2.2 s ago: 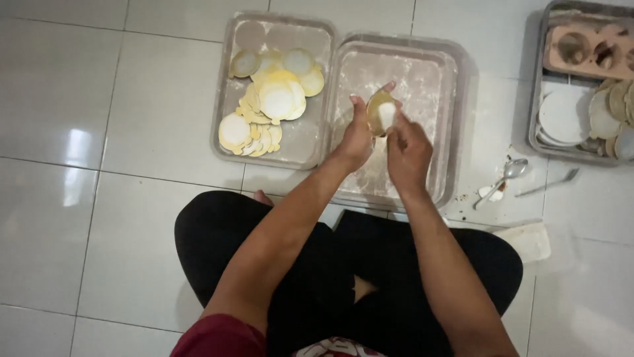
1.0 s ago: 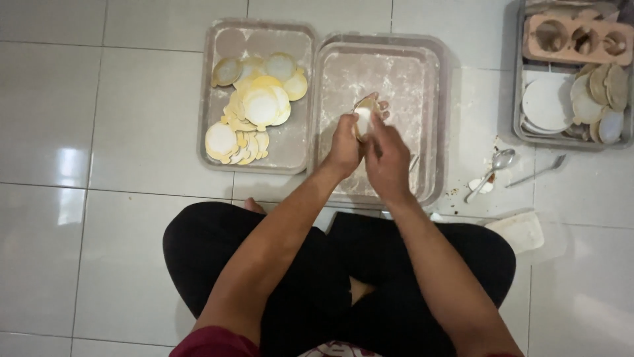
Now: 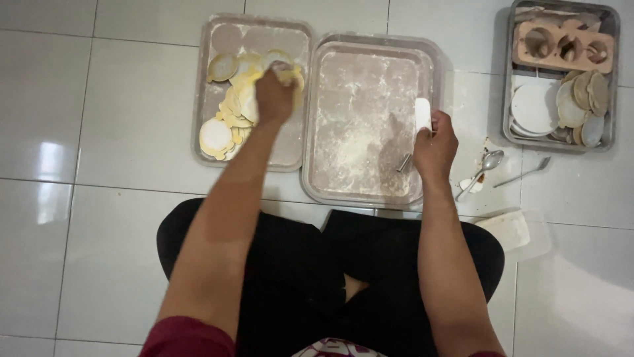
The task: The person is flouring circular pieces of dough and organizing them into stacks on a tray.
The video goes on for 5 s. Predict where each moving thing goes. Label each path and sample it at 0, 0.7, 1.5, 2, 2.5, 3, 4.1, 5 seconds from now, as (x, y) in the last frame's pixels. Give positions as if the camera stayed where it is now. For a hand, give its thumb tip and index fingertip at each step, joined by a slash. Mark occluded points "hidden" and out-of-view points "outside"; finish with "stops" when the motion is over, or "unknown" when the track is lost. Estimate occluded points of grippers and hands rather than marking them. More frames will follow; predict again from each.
round yellow-gold disc: (266, 79) (259, 102) stops
white plastic spatula: (423, 121) (401, 91) (411, 71) (369, 69) (350, 61) (375, 77) (381, 92) (444, 66)
left hand: (292, 83)/(288, 69) (310, 114)/(300, 95) (328, 161)/(326, 152) (332, 169)/(325, 137) (337, 173)/(328, 148) stops
right hand: (427, 133)/(432, 114) (409, 103)/(410, 83) (414, 84)/(419, 66) (377, 82)/(373, 60) (359, 67)/(352, 53) (384, 82)/(377, 69) (391, 102)/(389, 94) (447, 75)/(452, 59)

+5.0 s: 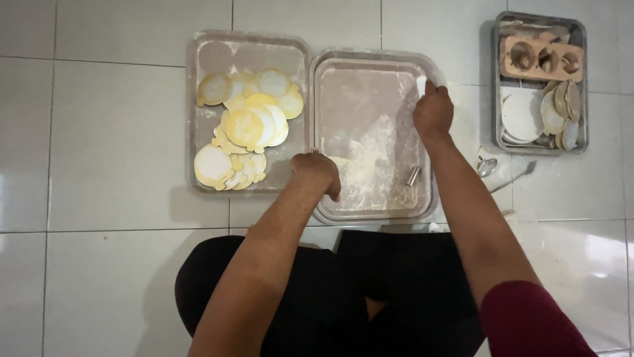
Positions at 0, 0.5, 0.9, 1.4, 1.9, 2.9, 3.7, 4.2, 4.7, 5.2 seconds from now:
white plastic spatula: (422, 88) (457, 110) hidden hidden hidden (404, 83) (374, 135) (403, 105) (361, 108) (362, 120)
small metal cylinder nozzle: (412, 177) (412, 177) (418, 176) (440, 162) (477, 151) (470, 150) stops
left hand: (334, 196)/(317, 173) (336, 197)/(319, 177) (335, 195)/(318, 174) (336, 196)/(316, 167) (342, 186)/(324, 170) (352, 179)/(327, 169) (347, 152)/(322, 141) (351, 157)/(326, 142) (344, 145)/(321, 128) (338, 156)/(318, 123)
right hand: (426, 98)/(429, 82) (462, 119)/(471, 109) (408, 178)/(421, 182) (422, 162)/(426, 160) (464, 151)/(469, 153) (405, 94)/(410, 90) (385, 143)/(382, 133) (411, 110)/(410, 100) (373, 116)/(369, 102) (377, 130)/(372, 112)

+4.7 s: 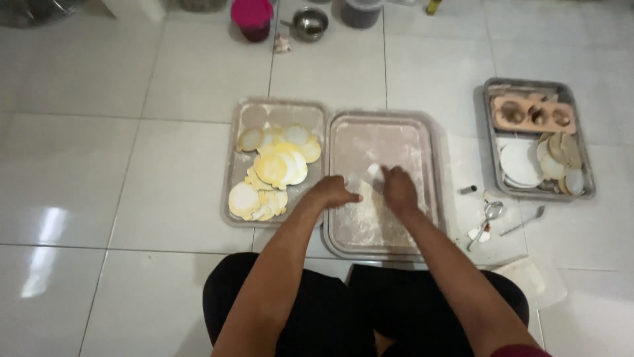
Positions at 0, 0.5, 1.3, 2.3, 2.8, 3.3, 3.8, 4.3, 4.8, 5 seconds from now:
white plastic spatula: (376, 174) (377, 182) (406, 183) (404, 180) (402, 179) (402, 181) (399, 179) (409, 187) (365, 199) (402, 170)
left hand: (362, 200)/(342, 189) (356, 209)/(340, 184) (352, 212)/(340, 186) (351, 209)/(340, 182) (351, 208)/(341, 181) (350, 207)/(341, 180) (354, 196)/(340, 149) (332, 219)/(328, 216) (326, 227)/(323, 224) (326, 228)/(324, 225)
right hand: (387, 179)/(383, 169) (390, 190)/(386, 176) (411, 190)/(409, 174) (410, 188)/(408, 173) (407, 187)/(405, 172) (406, 187)/(403, 174) (394, 182)/(389, 158) (415, 194)/(412, 178) (372, 207)/(367, 195) (407, 176)/(405, 164)

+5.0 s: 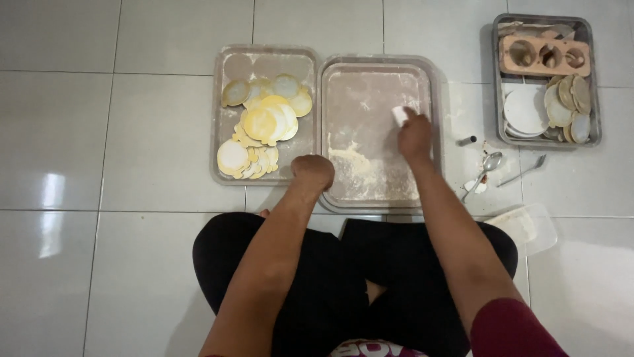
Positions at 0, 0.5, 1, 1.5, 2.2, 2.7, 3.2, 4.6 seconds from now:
white plastic spatula: (401, 117) (350, 122) (359, 133) (353, 149) (399, 86) (414, 88) (392, 125) (395, 149)
right hand: (407, 125)/(405, 110) (352, 110)/(355, 113) (347, 128)/(338, 119) (362, 153)/(354, 143) (404, 91)/(405, 83) (422, 91)/(418, 78) (402, 104)/(402, 102) (409, 171)/(410, 162)

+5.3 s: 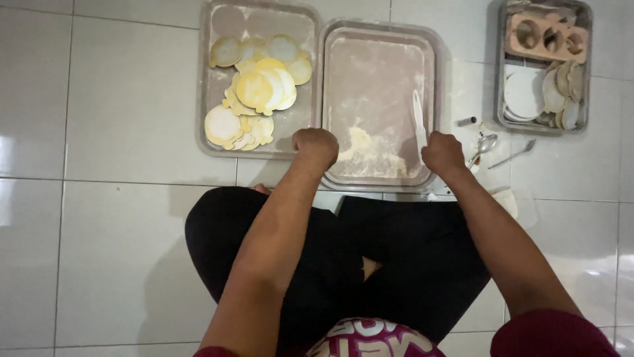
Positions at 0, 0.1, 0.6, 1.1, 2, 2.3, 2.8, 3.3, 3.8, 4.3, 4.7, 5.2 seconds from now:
white plastic spatula: (419, 124) (416, 128) (383, 129) (384, 119) (394, 54) (392, 79) (389, 148) (413, 119) (363, 129) (343, 113) (437, 102) (446, 98)
left hand: (317, 160)/(319, 153) (318, 162)/(318, 153) (318, 156)/(318, 156) (316, 153)/(317, 160) (319, 160)/(316, 160) (319, 156)/(316, 160) (318, 152)/(313, 151) (315, 152)/(314, 154) (317, 149)/(317, 154) (317, 146)/(316, 154) (322, 134)/(323, 143) (329, 130)/(318, 131)
right hand: (426, 150)/(432, 148) (427, 155)/(430, 156) (385, 158)/(387, 154) (393, 147)/(394, 147) (427, 57)/(418, 56) (420, 74)/(412, 77) (413, 139)/(403, 138) (420, 146)/(428, 146) (365, 164)/(370, 162) (357, 146)/(359, 147) (428, 130)/(431, 132) (437, 122)/(437, 124)

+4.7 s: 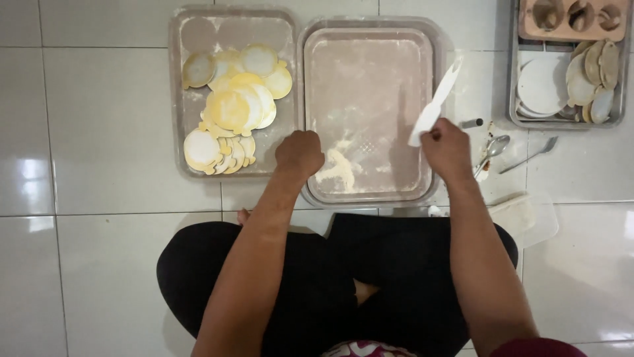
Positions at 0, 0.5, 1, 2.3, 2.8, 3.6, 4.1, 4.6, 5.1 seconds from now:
white plastic spatula: (434, 106) (445, 99) (498, 76) (497, 59) (472, 43) (436, 91) (372, 103) (359, 96) (373, 122)
flour-dusted pinkish tray: (369, 114) (374, 108) (421, 86) (412, 89) (367, 74) (388, 63) (410, 60) (436, 54) (447, 56)
left hand: (310, 148)/(311, 158) (318, 142)/(308, 142) (314, 110)/(318, 113) (327, 79)/(317, 67) (284, 58)/(281, 62) (313, 44)/(319, 41) (335, 52)/(338, 44) (346, 58)/(343, 37) (349, 63)/(346, 42)
right hand: (425, 138)/(429, 138) (436, 126)/(437, 127) (481, 107)/(483, 114) (483, 93)/(485, 89) (458, 74)/(469, 69) (445, 91)/(459, 64) (390, 102)/(380, 94) (365, 97)/(366, 96) (361, 119)/(366, 122)

